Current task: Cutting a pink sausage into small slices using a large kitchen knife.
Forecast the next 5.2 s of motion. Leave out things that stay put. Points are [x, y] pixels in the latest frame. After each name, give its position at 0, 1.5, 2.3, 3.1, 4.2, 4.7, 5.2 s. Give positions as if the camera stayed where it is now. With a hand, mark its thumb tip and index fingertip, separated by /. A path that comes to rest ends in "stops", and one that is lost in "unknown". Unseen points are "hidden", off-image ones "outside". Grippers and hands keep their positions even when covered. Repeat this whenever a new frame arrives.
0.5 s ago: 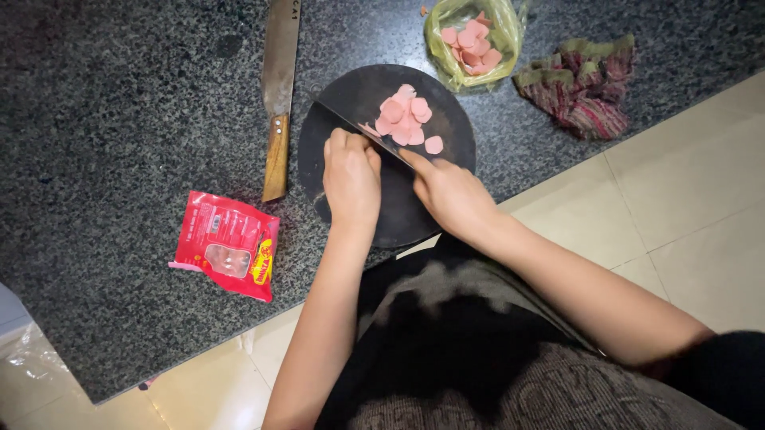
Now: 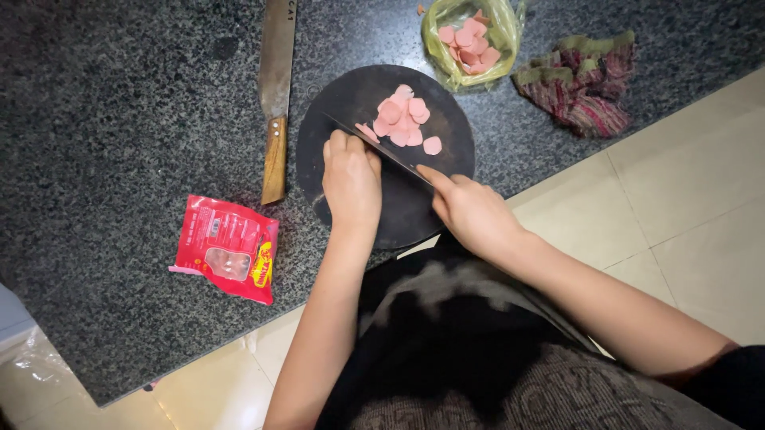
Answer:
dark-bladed kitchen knife: [384, 150] [361, 133] [368, 139] [384, 150] [359, 132] [380, 151] [378, 148]
right hand: [438, 199]/[422, 166] [402, 170]/[390, 141] [418, 183]/[405, 153] [442, 199]/[427, 167] [404, 170]/[389, 142] [439, 200]/[425, 168] [437, 195]/[421, 164]

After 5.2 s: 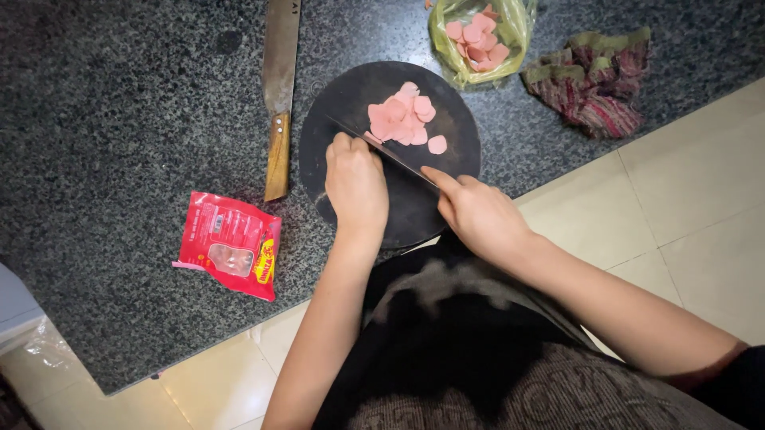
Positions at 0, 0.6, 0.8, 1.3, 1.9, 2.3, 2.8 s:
dark-bladed kitchen knife: [384, 150] [359, 136] [373, 147] [367, 144] [378, 150] [372, 148] [365, 137]
right hand: [443, 199]/[427, 167] [408, 176]/[395, 146] [432, 197]/[417, 163] [423, 189]/[407, 157] [437, 199]/[420, 167] [434, 196]/[418, 164] [411, 176]/[395, 149]

